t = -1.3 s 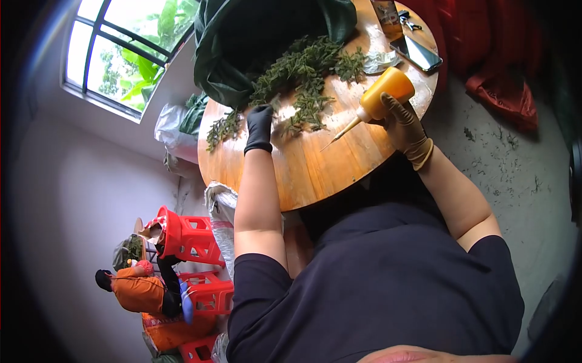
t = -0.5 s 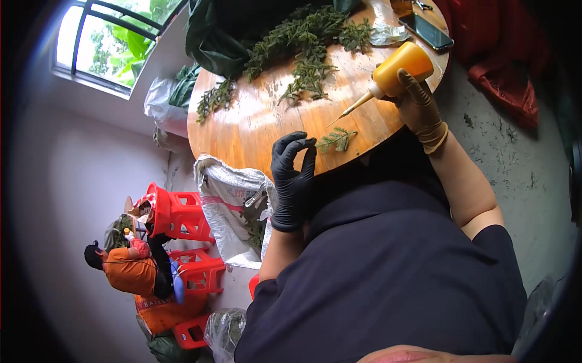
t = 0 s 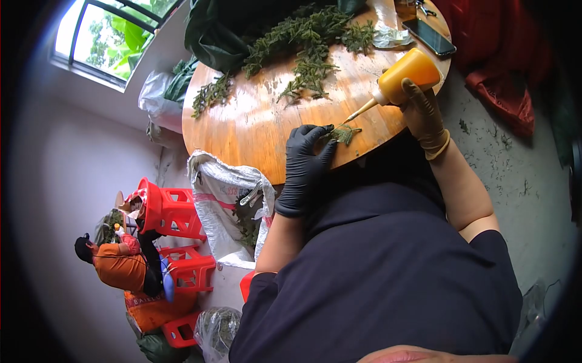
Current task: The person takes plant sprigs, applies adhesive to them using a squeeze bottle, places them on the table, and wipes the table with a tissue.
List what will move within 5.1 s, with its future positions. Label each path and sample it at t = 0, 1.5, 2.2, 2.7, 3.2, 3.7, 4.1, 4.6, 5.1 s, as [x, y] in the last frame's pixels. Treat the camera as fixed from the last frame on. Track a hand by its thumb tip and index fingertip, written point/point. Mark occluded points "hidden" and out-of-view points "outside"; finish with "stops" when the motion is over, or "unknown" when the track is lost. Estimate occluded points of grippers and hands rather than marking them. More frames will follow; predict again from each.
yellow glue squeeze bottle: [407, 77] [416, 76] [423, 70] [412, 74] [415, 72] stops
green plant sprig: [343, 134] [345, 132] [330, 134] hidden hidden hidden hidden hidden hidden
green plant sprig: hidden hidden hidden hidden hidden [284, 91] [321, 139] [320, 148] [337, 144]
left hand: [331, 142]/[329, 129] [334, 136]/[330, 129] [319, 140]/[316, 130] [244, 152]/[232, 136] [270, 100]/[268, 102] [272, 100]/[269, 99] [326, 160]/[318, 152] [311, 150]/[314, 137] [328, 143]/[322, 143]
right hand: [406, 79]/[397, 70] [406, 80]/[405, 65] [422, 71]/[413, 58] [415, 73]/[401, 61] [419, 73]/[404, 61] [422, 73]/[406, 61] stops

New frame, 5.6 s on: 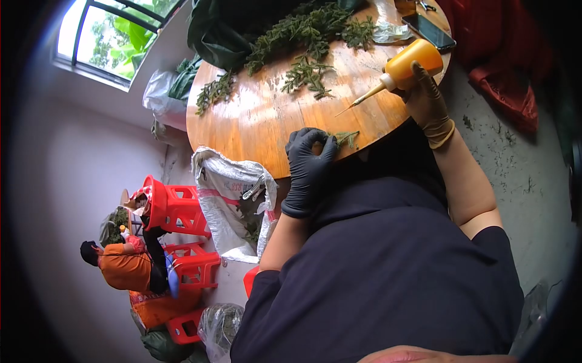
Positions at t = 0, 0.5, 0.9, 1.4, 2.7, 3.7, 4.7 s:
yellow glue squeeze bottle: [412, 64] [404, 74] [396, 83] [400, 80] [415, 70] [419, 67] [425, 62]
left hand: [331, 139]/[326, 142] [344, 148]/[332, 136] [343, 147]/[331, 136] [343, 147]/[331, 137] [342, 147]/[331, 137] [232, 191]/[219, 174] [300, 92]/[307, 74]
right hand: [416, 65]/[402, 54] [402, 77]/[395, 66] [383, 92]/[383, 80] [388, 87]/[389, 73] [408, 73]/[405, 62] [423, 67]/[406, 54] [431, 57]/[419, 50]

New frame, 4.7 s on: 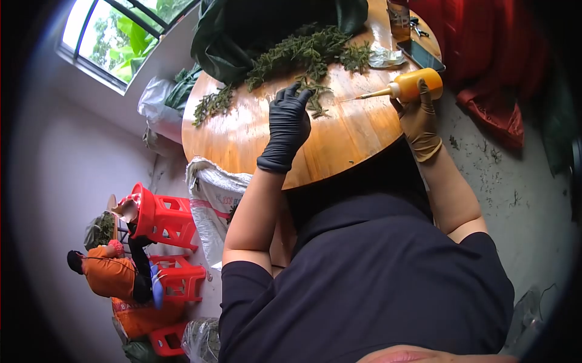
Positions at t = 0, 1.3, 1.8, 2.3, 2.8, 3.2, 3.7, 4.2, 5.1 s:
yellow glue squeeze bottle: [416, 86] [403, 90] [380, 106] [380, 106] [393, 100] [398, 97] [405, 93] [402, 94] [408, 83]
green plant sprig: [316, 106] [324, 151] [324, 152] [326, 152] [327, 149] [328, 148] [331, 149] [335, 146] hidden
left hand: [300, 109]/[308, 93] [324, 159]/[316, 147] [327, 159]/[316, 148] [327, 159]/[317, 148] [325, 159]/[318, 148] [325, 159]/[318, 148] [325, 157]/[322, 144] [323, 152]/[327, 139] [254, 156]/[244, 140]
right hand: [422, 81]/[412, 75] [404, 90]/[397, 81] [370, 113]/[368, 101] [368, 115]/[369, 104] [382, 106]/[385, 94] [386, 102]/[389, 91] [398, 95]/[396, 85] [393, 100]/[394, 86] [410, 81]/[400, 72]

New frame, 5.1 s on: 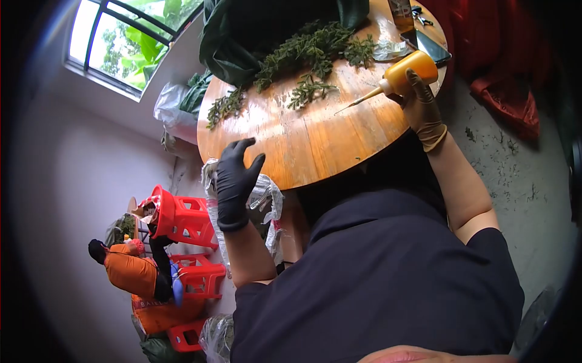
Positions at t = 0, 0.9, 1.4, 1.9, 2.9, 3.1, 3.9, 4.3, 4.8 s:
yellow glue squeeze bottle: [409, 74] [413, 76] [410, 77] [405, 81] [380, 105] [385, 101] [399, 88] [407, 81] [410, 79]
green plant sprig: hidden [326, 143] [328, 156] [337, 151] [337, 155] [337, 156] [339, 155] [308, 159] hidden
green plant sprig: hidden [330, 116] [355, 130] stops
left hand: [261, 156]/[251, 141] [317, 154]/[318, 149] [319, 167]/[314, 158] [332, 153]/[327, 150] unknown
right hand: [411, 72]/[401, 64] [416, 75]/[402, 66] [412, 76]/[400, 70] [408, 82]/[396, 72] [367, 115]/[369, 101] [372, 110]/[374, 96] [390, 94]/[390, 84] [409, 80]/[397, 73] [413, 78]/[401, 70]

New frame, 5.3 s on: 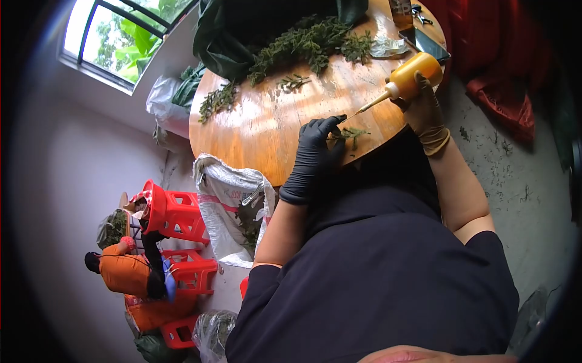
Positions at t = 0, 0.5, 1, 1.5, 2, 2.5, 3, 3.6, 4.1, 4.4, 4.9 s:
yellow glue squeeze bottle: [415, 76] [397, 87] [399, 87] [392, 91] [398, 86] [404, 81] [399, 84] [403, 81] [409, 77] [415, 73] [401, 71]
green plant sprig: [349, 135] [333, 141] [335, 141] [337, 141] [339, 142] [340, 139] [340, 140] [343, 140] [341, 139] [326, 137] hidden
left hand: [340, 139]/[343, 118] [326, 149]/[326, 130] [330, 148]/[329, 137] [332, 148]/[332, 137] [333, 147]/[333, 137] [333, 145]/[334, 134] [335, 145]/[335, 134] [337, 144]/[336, 135] [335, 144]/[334, 135] [322, 144]/[320, 134] [218, 188]/[202, 174]
right hand: [419, 74]/[405, 67] [396, 89]/[386, 79] [398, 93]/[388, 80] [385, 96]/[382, 86] [391, 91]/[389, 81] [401, 85]/[395, 74] [393, 88]/[392, 78] [398, 85]/[395, 75] [404, 77]/[401, 70] [413, 74]/[408, 66] [400, 70]/[395, 62]

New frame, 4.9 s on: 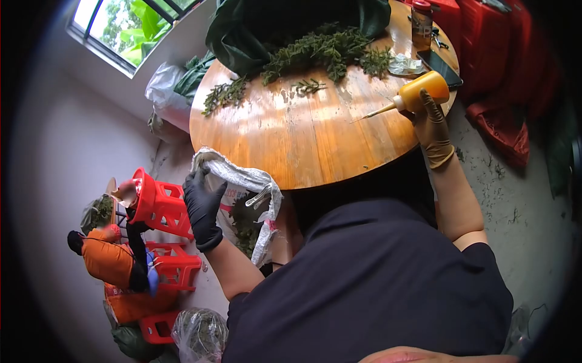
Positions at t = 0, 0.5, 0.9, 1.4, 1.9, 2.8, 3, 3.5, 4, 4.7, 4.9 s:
yellow glue squeeze bottle: [422, 93] [412, 82] [412, 80] [411, 79] [414, 83] [411, 95] [406, 96] [400, 95] [412, 97] [427, 95] [429, 85]
green plant sprig: [308, 88] [308, 88] [307, 93] [334, 128] [343, 139] [343, 140] [343, 140] [342, 140] [344, 139] [344, 139] [349, 141]
left hand: [222, 185]/[206, 169] [304, 88]/[303, 73] [300, 99]/[300, 89] [328, 134]/[322, 123] [338, 149]/[334, 133] [340, 148]/[336, 134] [340, 148]/[335, 134] [340, 147]/[335, 134] [340, 148]/[335, 135] stops
right hand: [422, 92]/[416, 83] [416, 80]/[407, 77] [414, 78]/[406, 79] [414, 76]/[403, 79] [420, 81]/[410, 78] [414, 96]/[406, 89] [404, 101]/[400, 91] [396, 103]/[393, 92] [408, 102]/[405, 92] [423, 98]/[419, 91] [430, 86]/[422, 81]

